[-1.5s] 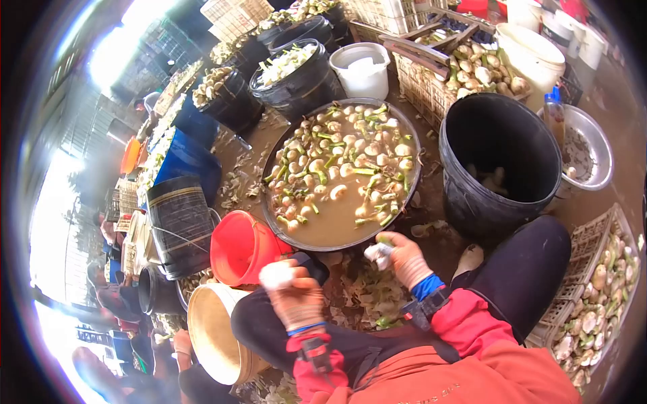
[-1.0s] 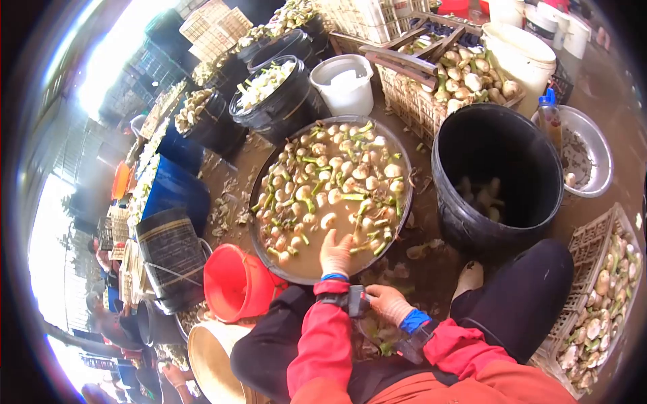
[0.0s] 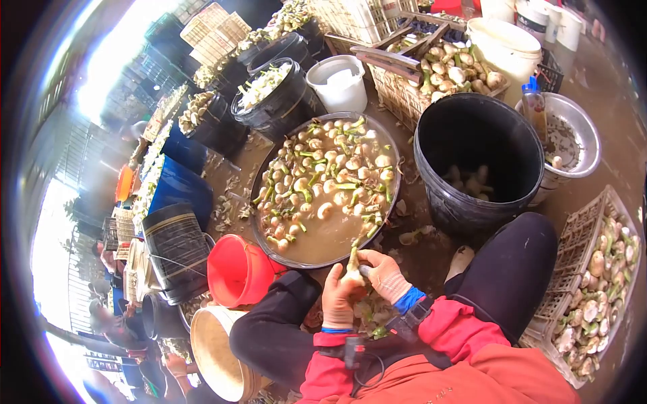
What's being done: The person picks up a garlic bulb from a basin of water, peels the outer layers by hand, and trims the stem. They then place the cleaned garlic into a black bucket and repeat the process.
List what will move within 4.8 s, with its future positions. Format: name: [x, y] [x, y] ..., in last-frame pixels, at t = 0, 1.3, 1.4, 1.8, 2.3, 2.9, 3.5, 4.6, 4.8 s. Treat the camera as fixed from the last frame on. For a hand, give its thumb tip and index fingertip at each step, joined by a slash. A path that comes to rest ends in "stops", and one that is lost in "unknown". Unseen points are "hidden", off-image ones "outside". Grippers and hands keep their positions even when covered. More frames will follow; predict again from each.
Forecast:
small metal knife: [365, 270] [358, 284] [352, 289] [353, 299] [357, 286] [373, 272] [358, 284] [376, 263] [355, 285]
garlic bulb with slender stem: [352, 276] [347, 271] [343, 280] [338, 299] [342, 271] [332, 291] [347, 291] [320, 280] [231, 267]
left hand: [350, 279]/[348, 266] [343, 284]/[325, 268] [336, 285]/[317, 269] [316, 280]/[340, 280] [364, 291]/[334, 267] [314, 279]/[331, 274] [334, 282]/[346, 280] [314, 294]/[304, 265] [224, 277]/[239, 255]
right hand: [360, 268]/[355, 255] [349, 285]/[346, 279] [345, 289]/[343, 281] [363, 302]/[347, 295] [350, 284]/[348, 278] [371, 270]/[371, 255] [357, 289]/[350, 270] [377, 266]/[373, 251] [367, 294]/[354, 284]

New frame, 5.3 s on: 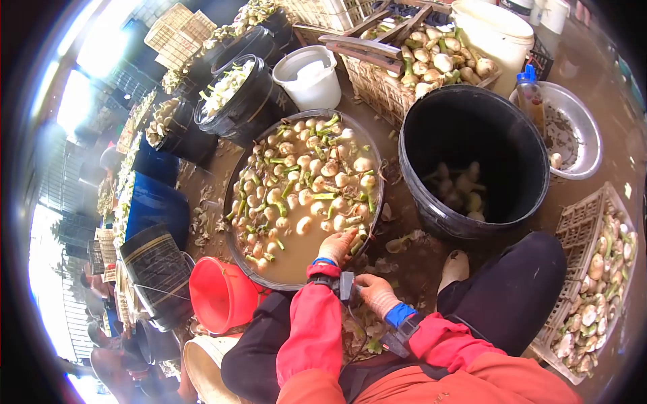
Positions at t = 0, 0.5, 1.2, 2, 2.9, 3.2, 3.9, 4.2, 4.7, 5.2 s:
small metal knife: [357, 288] [348, 292] [351, 300] [349, 301] [341, 314] [346, 307] [340, 313] [348, 304] [359, 282] [347, 297]
garlic bulb with long green stem: hidden [329, 298] [341, 315] [332, 319] [319, 315] [320, 323] [329, 327] [334, 318] [324, 324] [213, 394]
left hand: [356, 229]/[350, 237] [318, 306]/[320, 288] [352, 318]/[331, 299] [314, 315]/[322, 302] [314, 320]/[301, 301] [302, 312]/[310, 309] [313, 318]/[314, 306] [320, 314]/[327, 301] [313, 328]/[302, 310] [196, 363]/[200, 326]
right hand: [358, 287]/[354, 280] [344, 292]/[338, 278] [347, 305]/[338, 289] [347, 303]/[337, 289] [336, 317]/[327, 305] [338, 308]/[333, 299] [335, 315]/[329, 302] [341, 303]/[335, 290] [362, 289]/[360, 278] [352, 305]/[355, 305]

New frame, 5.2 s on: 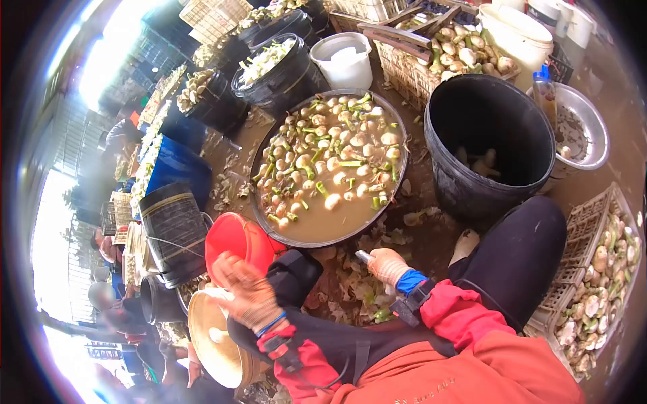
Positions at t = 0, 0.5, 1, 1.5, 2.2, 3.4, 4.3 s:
small metal knife: [364, 257] [365, 259] [370, 239] [371, 250] [363, 255] [380, 244] [373, 253]
garlic bulb with short green stem: hidden hidden [360, 242] [356, 254] [346, 256] [349, 270] [337, 267]
left hand: [207, 297]/[219, 260] [355, 192]/[347, 185] [370, 247]/[361, 227] [355, 255]/[349, 240] [336, 253]/[341, 242] [338, 278]/[342, 255] [340, 272]/[333, 258]
right hand: [368, 264]/[371, 266] [368, 260]/[366, 254] [369, 238]/[365, 222] [367, 248]/[362, 235] [356, 255]/[353, 244] [376, 242]/[371, 233] [375, 253]/[367, 239]

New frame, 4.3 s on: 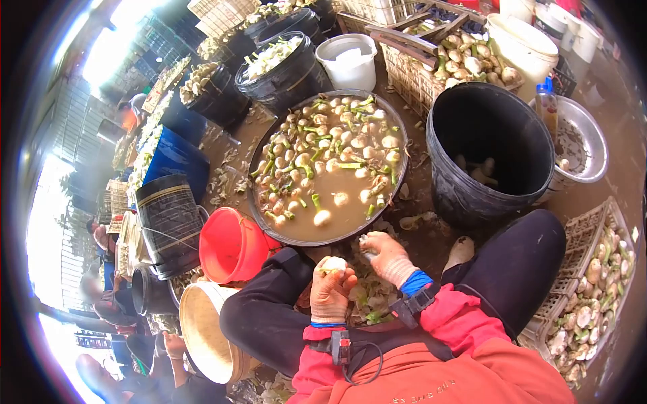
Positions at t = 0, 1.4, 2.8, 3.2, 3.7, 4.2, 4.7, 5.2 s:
small metal knife: [369, 255] [368, 249] [367, 253] [362, 252] [361, 253] [361, 255] [354, 265] [366, 253]
garlic bulb with short green stem: [333, 267] [350, 269] hidden hidden hidden hidden hidden hidden
large garlic bulb with thick green stem: [321, 216] [321, 216] [349, 205] [359, 253] [359, 264] [343, 270] [331, 253] [334, 266]
left hand: [336, 273]/[329, 258] [351, 279]/[329, 249] [357, 220]/[353, 206] [369, 263]/[348, 241] [371, 269]/[358, 246] [322, 271]/[333, 251] [338, 260]/[326, 251] [319, 262]/[322, 259]
right hand: [371, 255]/[363, 241] [367, 246]/[358, 233] [364, 247]/[361, 245] [356, 249]/[356, 238] [361, 259]/[357, 246] [354, 257]/[349, 244] [345, 267]/[341, 258] [364, 250]/[366, 237]

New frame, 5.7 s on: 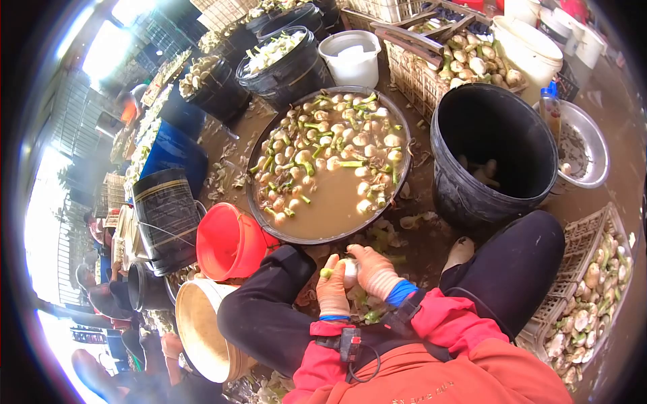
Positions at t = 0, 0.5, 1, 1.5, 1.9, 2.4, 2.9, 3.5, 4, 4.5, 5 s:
small metal knife: [370, 248] [372, 244] [372, 240] hidden hidden hidden [366, 250] [354, 258] [357, 252] [354, 255] [354, 260]
large garlic bulb with thick green stem: [346, 272] [343, 270] [338, 270] [336, 256] [479, 121] [499, 190] [499, 190] [499, 190] [499, 190] hidden hidden
stemless garlic bulb: hidden hidden hidden hidden hidden [362, 205] [351, 214] [340, 261] [343, 265] [338, 267] [334, 267]
left hand: [341, 265]/[336, 257] [338, 275]/[336, 260] [315, 262]/[331, 258] [312, 246]/[335, 240] [415, 147]/[457, 130] [358, 203]/[354, 196] [340, 197]/[350, 197] [313, 257]/[346, 258] [315, 260]/[350, 260] [322, 260]/[332, 257] [337, 274]/[326, 247]
right hand: [360, 268]/[353, 249] [370, 252]/[367, 239] [368, 239]/[363, 225] [367, 285]/[354, 278] [366, 280]/[355, 271] [366, 279]/[354, 269] [364, 247]/[363, 238] [352, 256]/[347, 239] [351, 250]/[346, 239] [349, 254]/[343, 242] [346, 259]/[345, 244]

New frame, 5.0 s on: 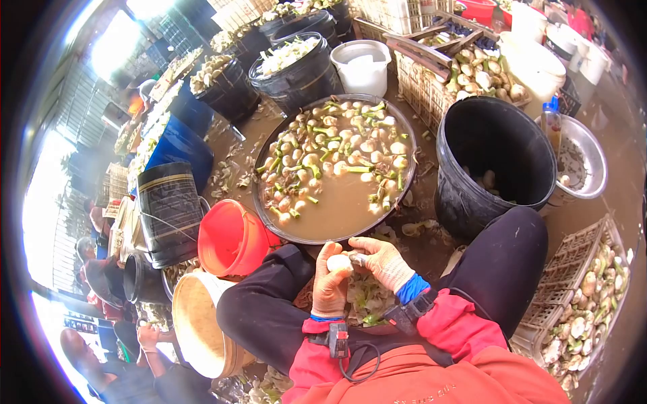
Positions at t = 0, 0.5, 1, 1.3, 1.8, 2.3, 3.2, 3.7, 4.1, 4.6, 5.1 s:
small metal knife: [358, 260] [362, 259] [369, 252] [384, 244] [364, 258] [363, 264] [377, 252] [384, 246] [370, 261] [387, 249] [369, 264]
stemless garlic bulb: [339, 265] [345, 265] [351, 265] [354, 262] [343, 259] [345, 263] [348, 269] [371, 279] [353, 267] [381, 283] [356, 270]
left hand: [342, 271]/[332, 245] [357, 267]/[333, 244] [354, 269]/[339, 250] [355, 273]/[345, 247] [352, 268]/[335, 243] [344, 261]/[340, 251] [359, 271]/[350, 255] [368, 292]/[370, 253] [358, 274]/[353, 253] [385, 302]/[372, 251] [358, 279]/[366, 265]
right hand: [351, 257]/[350, 243] [362, 258]/[354, 243] [364, 251]/[359, 238] [381, 240]/[378, 229] [361, 260]/[356, 243] [362, 262]/[353, 246] [361, 271]/[353, 256] [384, 242]/[380, 229] [364, 264]/[360, 247] [387, 249]/[383, 238] [367, 266]/[358, 253]

